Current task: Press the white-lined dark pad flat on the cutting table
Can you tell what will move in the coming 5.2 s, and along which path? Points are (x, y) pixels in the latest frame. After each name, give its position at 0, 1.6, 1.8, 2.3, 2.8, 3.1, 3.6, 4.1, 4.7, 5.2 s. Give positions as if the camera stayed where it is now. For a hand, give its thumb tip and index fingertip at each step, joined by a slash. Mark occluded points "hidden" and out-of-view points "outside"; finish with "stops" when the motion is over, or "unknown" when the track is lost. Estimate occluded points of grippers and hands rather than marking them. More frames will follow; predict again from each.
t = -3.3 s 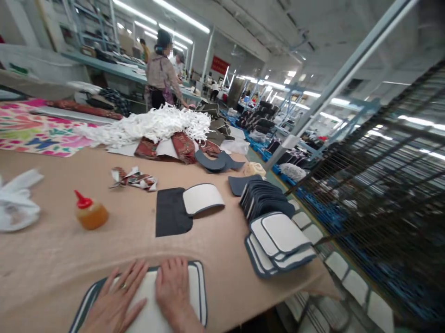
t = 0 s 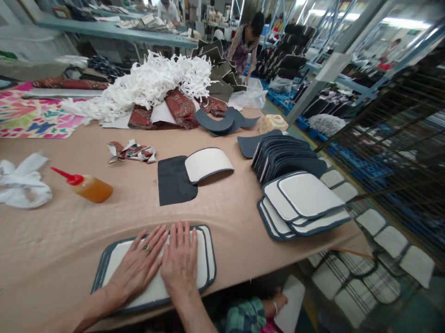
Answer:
left hand: (162, 260)/(171, 239) (166, 269)/(174, 242) (165, 269)/(172, 243) (165, 268)/(173, 242) (165, 268)/(172, 242) (164, 267)/(173, 242) (118, 311)/(142, 291) (146, 276)/(159, 251) (139, 286)/(152, 250) (138, 289)/(146, 254)

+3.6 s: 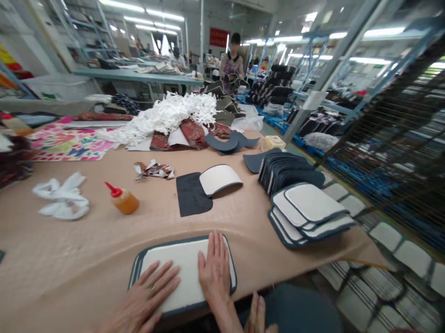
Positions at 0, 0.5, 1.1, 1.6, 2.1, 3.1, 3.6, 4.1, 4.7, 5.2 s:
stack of white-lined dark pads: (183, 275) (183, 275) (183, 275) (183, 275) (183, 275) (181, 293) (184, 299) (186, 270) (189, 264) (175, 268)
left hand: (157, 304)/(177, 283) (177, 273)/(189, 248) (172, 282)/(183, 248) (172, 283)/(178, 251) (172, 273)/(178, 244) (153, 303)/(160, 265) (151, 321)/(154, 276) (153, 258)/(155, 236) (172, 277)/(176, 245) (180, 272)/(187, 247)
right hand: (202, 253)/(213, 235) (199, 257)/(211, 238) (194, 257)/(195, 237) (194, 262)/(196, 242) (187, 258)/(189, 241) (208, 282)/(203, 239) (216, 280)/(222, 245) (208, 245)/(217, 231) (212, 241)/(223, 229) (167, 254)/(171, 230)

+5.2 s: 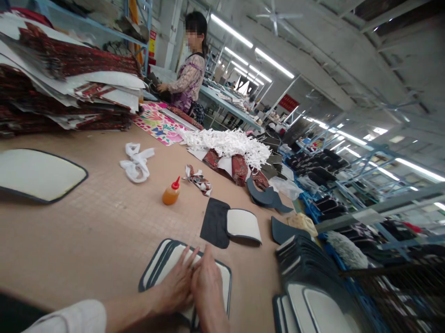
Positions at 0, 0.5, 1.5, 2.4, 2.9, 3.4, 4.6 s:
stack of white-lined dark pads: (188, 285) (200, 292) (200, 287) (203, 286) (192, 285) (200, 287) (197, 289)
left hand: (194, 293)/(212, 275) (195, 284)/(208, 260) (196, 291)/(214, 266) (197, 294)/(214, 268) (197, 285)/(214, 266) (196, 284)/(209, 258) (196, 283)/(211, 258)
right hand: (203, 271)/(208, 249) (240, 294)/(233, 292) (241, 294)/(236, 294) unknown

